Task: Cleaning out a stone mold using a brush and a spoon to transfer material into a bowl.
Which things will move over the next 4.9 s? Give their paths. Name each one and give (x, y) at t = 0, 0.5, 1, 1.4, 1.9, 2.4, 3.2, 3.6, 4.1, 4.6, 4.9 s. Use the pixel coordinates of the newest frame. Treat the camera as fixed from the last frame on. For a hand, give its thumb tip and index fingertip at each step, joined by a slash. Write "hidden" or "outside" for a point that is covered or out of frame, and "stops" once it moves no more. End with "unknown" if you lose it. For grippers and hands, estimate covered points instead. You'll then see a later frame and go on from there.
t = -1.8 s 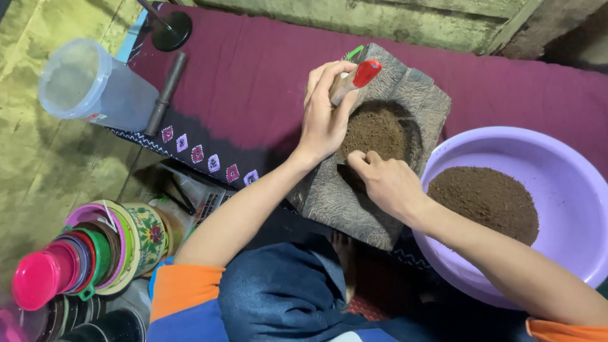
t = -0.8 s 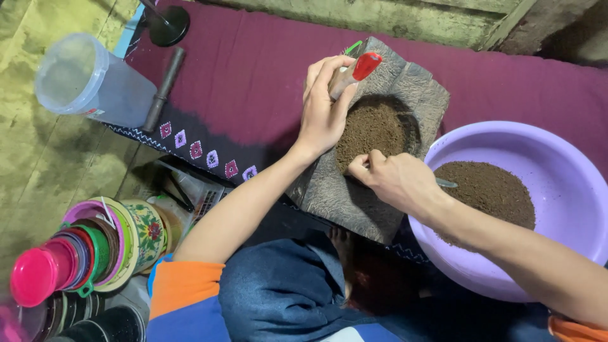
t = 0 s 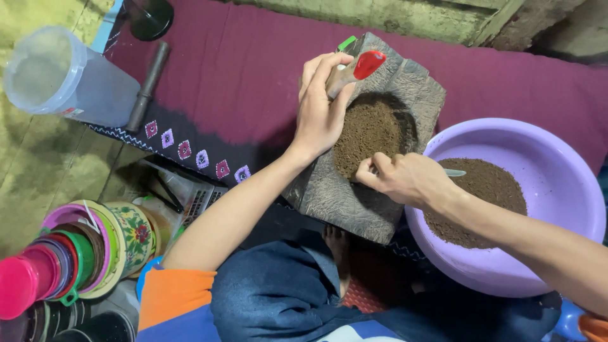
brush with red-tipped wooden handle: (345, 77) (342, 75) (348, 78) (343, 73) (345, 73) (343, 73) (326, 66) (317, 64) (325, 66) (298, 59) (296, 59)
metal spoon: (450, 173) (430, 167) (462, 155) (459, 158) (455, 163) (354, 106) (346, 96) (417, 95) (421, 82) (333, 92) (329, 95)
gray stone mold block: (367, 139) (365, 139) (365, 139) (366, 139) (367, 137) (366, 136) (361, 134) (360, 134) (356, 140) (350, 127) (349, 127)
left hand: (351, 88)/(351, 60) (350, 84)/(347, 59) (354, 87)/(350, 61) (363, 83)/(348, 58) (363, 92)/(348, 59) (365, 82)/(348, 57) (346, 70)/(334, 52) (334, 72)/(327, 50) (339, 73)/(330, 56) (321, 66)/(314, 54) (319, 65)/(312, 55)
right hand: (384, 171)/(369, 159) (363, 153)/(354, 140) (398, 164)/(379, 163) (363, 150)/(353, 136) (388, 170)/(374, 161) (377, 113)/(368, 98) (376, 101)/(360, 87) (353, 98)/(339, 96) (361, 96)/(342, 96) (352, 89)/(339, 78) (354, 89)/(339, 80)

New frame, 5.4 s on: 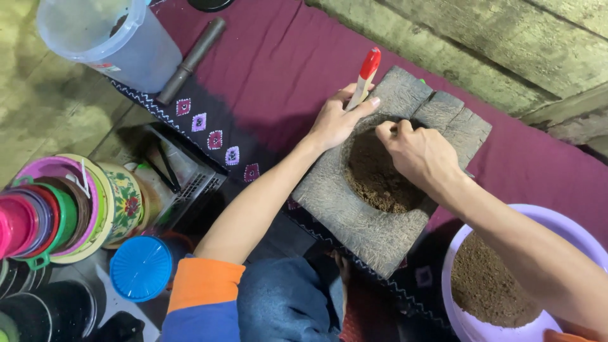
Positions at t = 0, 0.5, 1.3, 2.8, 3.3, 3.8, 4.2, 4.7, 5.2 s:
metal spoon: (393, 128) (459, 169) hidden hidden hidden hidden hidden (444, 171) hidden
left hand: (381, 102)/(373, 88) (378, 101)/(371, 88) (375, 102)/(369, 90) (375, 108)/(367, 94) (378, 105)/(370, 92) (377, 104)/(369, 92) (375, 105)/(367, 93) (377, 106)/(366, 97) (375, 111)/(362, 97)
right hand: (403, 139)/(396, 125) (402, 128)/(396, 111) (394, 147)/(395, 143) (407, 139)/(413, 127) (406, 142)/(408, 135) (400, 151)/(403, 148) (397, 167)/(397, 164) (395, 130)/(396, 120) (387, 145)/(381, 136)

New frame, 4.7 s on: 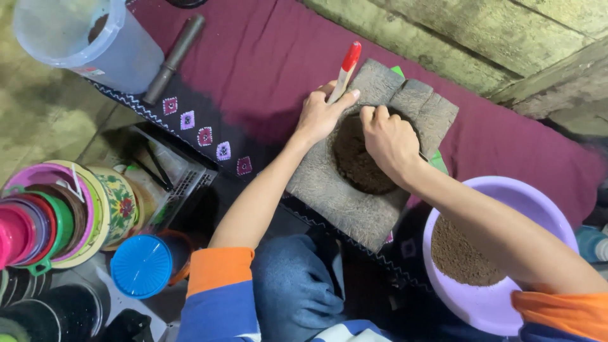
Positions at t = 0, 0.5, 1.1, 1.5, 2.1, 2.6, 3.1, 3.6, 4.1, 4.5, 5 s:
brush with red-tipped wooden handle: (343, 79) (340, 82) (343, 82) (341, 79) (364, 94) (377, 103) (393, 111) (403, 102) (406, 101) (397, 100) (398, 98)
metal spoon: (424, 158) hidden hidden hidden (414, 159) (419, 174) (452, 199) (433, 166) (414, 135) (411, 142) (407, 133)
gray stone mold block: (371, 152) (369, 160) (371, 157) (368, 155) (376, 170) (385, 174) (395, 176) (398, 170) (400, 171) (394, 168) (397, 167)
left hand: (360, 98)/(349, 90) (358, 103)/(344, 90) (359, 100)/(347, 85) (362, 107)/(345, 91) (375, 127)/(364, 93) (389, 129)/(376, 94) (403, 134)/(390, 98) (410, 114)/(394, 95) (410, 112)/(396, 93) (402, 109)/(387, 92) (404, 108)/(389, 88)
right hand: (377, 122)/(378, 111) (369, 136)/(363, 128) (366, 151)/(364, 149) (398, 138)/(392, 129) (429, 170)/(427, 170) (430, 183)/(429, 176) (450, 209)/(447, 204) (431, 159)/(429, 145) (427, 157)/(430, 139) (425, 160)/(423, 151) (422, 156)/(423, 142)

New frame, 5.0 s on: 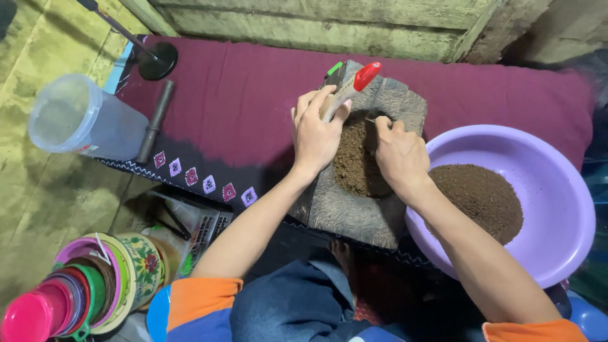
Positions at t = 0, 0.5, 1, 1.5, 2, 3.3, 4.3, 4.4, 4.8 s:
metal spoon: (372, 121) (383, 124) (381, 122) (379, 121) hidden (378, 127) (385, 130) (378, 128) (391, 131)
right hand: (393, 137)/(390, 125) (401, 135)/(395, 129) (394, 131)/(391, 127) (397, 132)/(396, 130) (385, 132)/(390, 132) (395, 144)/(394, 135) (397, 147)/(393, 138) (396, 138)/(394, 132) (413, 152)/(408, 149)

